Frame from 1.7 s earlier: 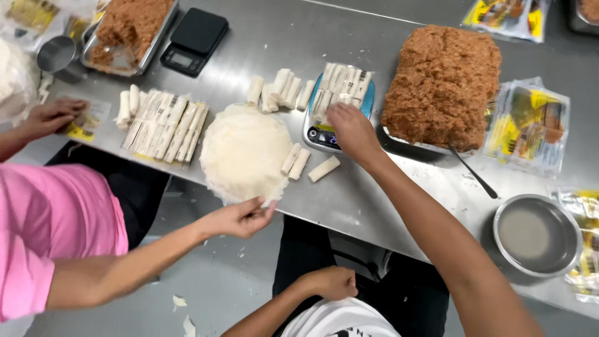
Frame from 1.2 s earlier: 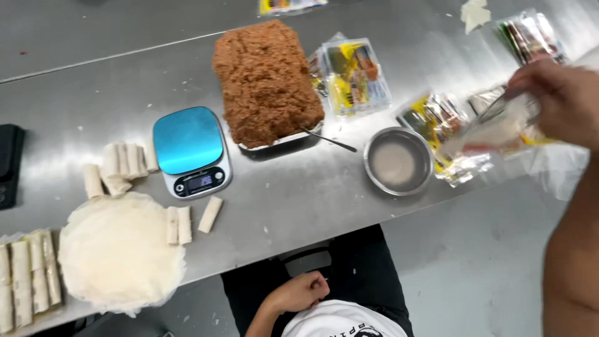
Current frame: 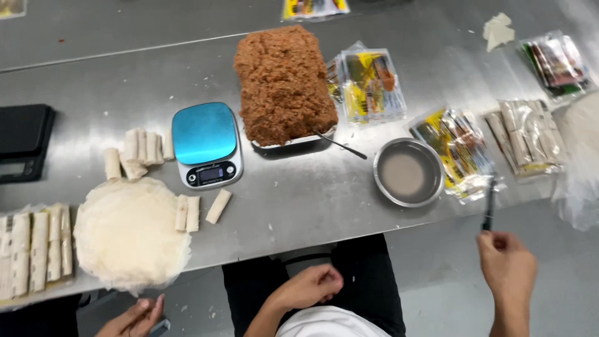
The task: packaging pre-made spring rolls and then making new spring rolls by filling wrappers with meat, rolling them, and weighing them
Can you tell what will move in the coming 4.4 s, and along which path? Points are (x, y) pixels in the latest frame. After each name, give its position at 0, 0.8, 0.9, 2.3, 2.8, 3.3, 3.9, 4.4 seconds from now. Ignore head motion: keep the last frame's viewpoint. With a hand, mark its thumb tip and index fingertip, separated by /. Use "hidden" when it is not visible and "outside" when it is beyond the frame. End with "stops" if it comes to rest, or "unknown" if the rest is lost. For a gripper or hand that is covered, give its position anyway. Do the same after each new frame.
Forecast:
black marker pen: (490, 206) (49, 309) (46, 313) hidden hidden hidden hidden hidden
clear plastic bag with yellow print: (454, 152) (454, 152) (454, 152) (450, 147) (334, 209) (262, 197) (246, 196) (246, 196)
bunch of white spring rolls: (137, 154) (137, 154) (137, 154) (137, 154) (137, 154) (137, 154) (137, 151) (169, 181)
left hand: (341, 283)/(340, 287) (69, 300)/(84, 293) (67, 301)/(82, 295) (279, 239)/(282, 234) (293, 221)/(297, 188) (308, 225)/(293, 208) (138, 146)/(126, 133) (174, 179)/(162, 179)
right hand: (486, 235)/(487, 243) (271, 210)/(270, 204) (244, 217)/(232, 208) (465, 134)/(463, 134) (353, 192)/(348, 196) (297, 181)/(297, 176) (164, 154)/(167, 135) (179, 180)/(181, 163)

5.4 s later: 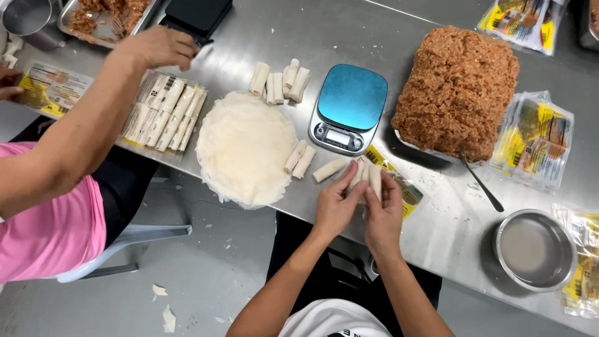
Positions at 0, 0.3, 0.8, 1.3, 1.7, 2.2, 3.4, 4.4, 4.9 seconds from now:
clear plastic bag with yellow print: (395, 185) (395, 185) (395, 185) (395, 185) (395, 185) (395, 185) (389, 208) (364, 205) (405, 213)
bunch of white spring rolls: (366, 177) (361, 178) (344, 177) (344, 171) (311, 161) (314, 162) (401, 274) (370, 217) (395, 193)
left hand: (366, 184)/(356, 163) (363, 186)/(349, 160) (355, 187)/(340, 160) (357, 183)/(334, 151) (319, 169)/(299, 144) (324, 170)/(289, 147) (390, 250)/(390, 250) (412, 244)/(408, 244) (420, 259)/(423, 255)
right hand: (367, 187)/(383, 172) (368, 193)/(382, 173) (360, 191)/(383, 168) (367, 183)/(367, 166) (327, 179)/(328, 160) (331, 166)/(335, 150) (415, 294)/(409, 260) (393, 223)/(412, 205) (390, 195)/(413, 178)

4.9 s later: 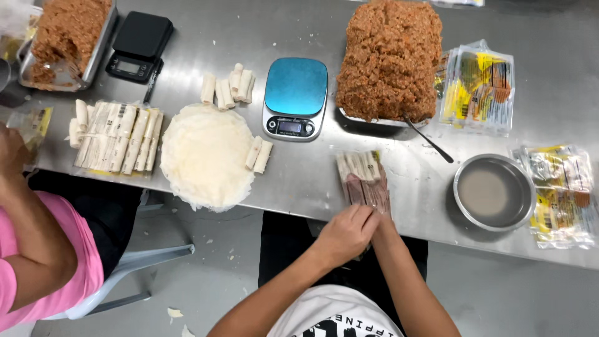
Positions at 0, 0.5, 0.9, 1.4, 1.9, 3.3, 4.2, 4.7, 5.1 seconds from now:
clear plastic bag with yellow print: (363, 183) (350, 189) (338, 179) (338, 179) (350, 184) stops
bunch of white spring rolls: (358, 168) (347, 179) (337, 164) (337, 164) (354, 169) hidden (377, 172) stops
single white spring roll: (245, 84) (245, 84) (243, 75) (302, 228) (353, 182) hidden hidden hidden hidden
small bunch of white spring rolls: (225, 92) (225, 92) (225, 92) (225, 92) (225, 92) (313, 159) (320, 177) (327, 186) (312, 182)
left hand: (372, 220)/(376, 216) (372, 148)/(353, 156) (244, 89)/(237, 76) (299, 228)/(308, 219) (367, 205)/(359, 186) (324, 168)/(307, 147) (311, 176)/(312, 161) (325, 195)/(319, 174) (321, 194)/(311, 168)
right hand: (352, 170)/(372, 150) (348, 220)/(360, 194) (387, 230)/(379, 222) (336, 222)/(347, 214) (351, 229)/(353, 232) (348, 190)/(352, 166) (323, 171)/(330, 150) (337, 194)/(345, 173) (327, 195)/(330, 178)

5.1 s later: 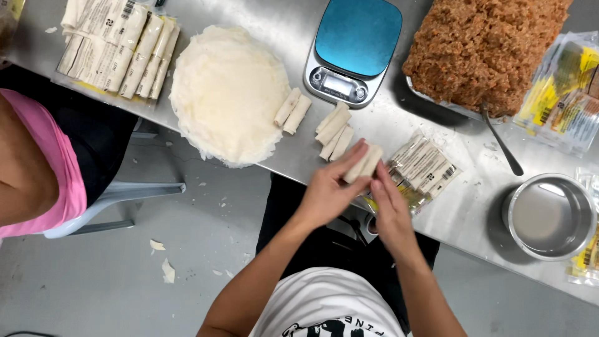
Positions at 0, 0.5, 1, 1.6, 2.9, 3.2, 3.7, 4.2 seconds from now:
clear plastic bag with yellow print: (416, 175) (416, 175) (416, 175) (416, 175) (419, 178) (421, 178) (430, 176) (433, 177)
bunch of white spring rolls: (422, 163) (422, 163) (422, 163) (422, 163) (422, 163) (422, 164) (429, 161) (439, 161)
small bunch of white spring rolls: (363, 164) (353, 159) (333, 125) (343, 131) (372, 221) (405, 202) (420, 191) (427, 197)
single white spring roll: hidden hidden hidden (377, 145) (364, 146) stops
left hand: (371, 182)/(368, 147) (357, 174)/(343, 142) (340, 137)/(325, 104) (352, 146)/(335, 116) (369, 241)/(361, 207) (402, 220)/(390, 215) (400, 223)/(404, 198) (343, 138)/(335, 128)
right hand: (374, 182)/(379, 161) (363, 175)/(375, 154) (341, 150)/(351, 131) (383, 150)/(398, 129) (408, 227)/(409, 227) (409, 229)/(411, 229) (401, 229)/(419, 197) (365, 149)/(378, 130)

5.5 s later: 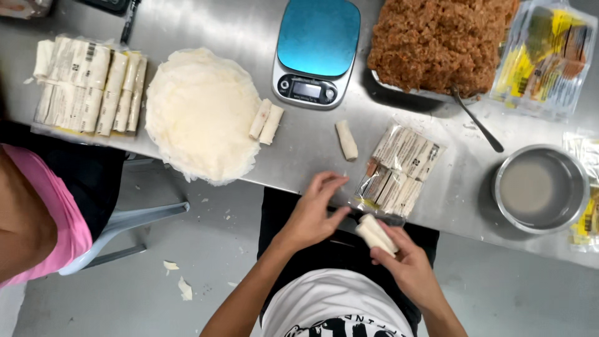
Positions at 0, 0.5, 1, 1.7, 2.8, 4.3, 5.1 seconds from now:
clear plastic bag with yellow print: (398, 171) (411, 177) (404, 176) (323, 23) (319, 28) stops
bunch of white spring rolls: (406, 152) (410, 155) (408, 154) outside (324, 4) stops
small bunch of white spring rolls: (393, 191) (416, 197) (402, 193) (322, 45) (315, 47) stops
pair of white spring rolls: (376, 236) (394, 227) (377, 187) hidden hidden hidden hidden
thin round spring roll wrapper: hidden hidden hidden (201, 117) (200, 112) (374, 182) (388, 169)
metal spoon: (476, 122) (476, 122) (476, 122) (476, 122) (476, 122) (476, 122) (485, 87)
left hand: (347, 206)/(350, 182) (381, 223)/(381, 223) (363, 212)/(365, 213) (311, 59)/(324, 52) (243, 144)/(244, 139) (350, 170)/(340, 166) (414, 235)/(399, 222)
right hand: (373, 248)/(376, 219) (390, 238)/(400, 220) (391, 213)/(407, 203) (374, 230)/(368, 221) (320, 157)/(317, 152) (395, 142)/(397, 156) (506, 100)/(495, 90)

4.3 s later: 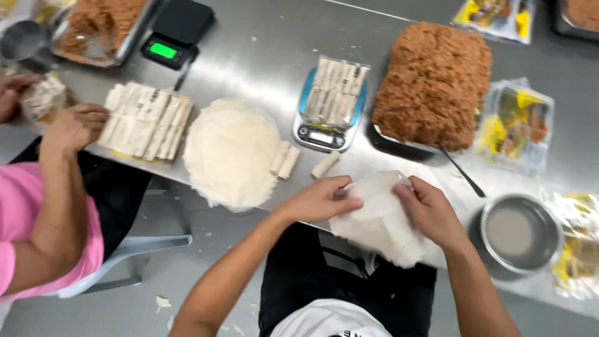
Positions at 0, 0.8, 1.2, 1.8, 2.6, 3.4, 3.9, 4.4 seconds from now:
thin round spring roll wrapper: (379, 215) (390, 208) (390, 208) (393, 205) (381, 196) (396, 197) (400, 188) (393, 208)
metal spoon: (461, 171) (467, 147) (402, 241) (455, 153) (458, 163) stops
left hand: (360, 203)/(351, 200) (414, 269)/(400, 256) (378, 254)/(375, 200) (389, 211)/(388, 207) (383, 222)/(389, 214) (387, 204)/(383, 203) (390, 200)/(396, 191) (378, 218)/(390, 208)
right hand: (395, 185)/(397, 197) (484, 158)/(474, 150) (426, 258)/(421, 250) (458, 163)/(449, 157) (401, 229)/(391, 215) (400, 215)/(401, 211) (404, 205)/(404, 199) (478, 223)/(518, 215)

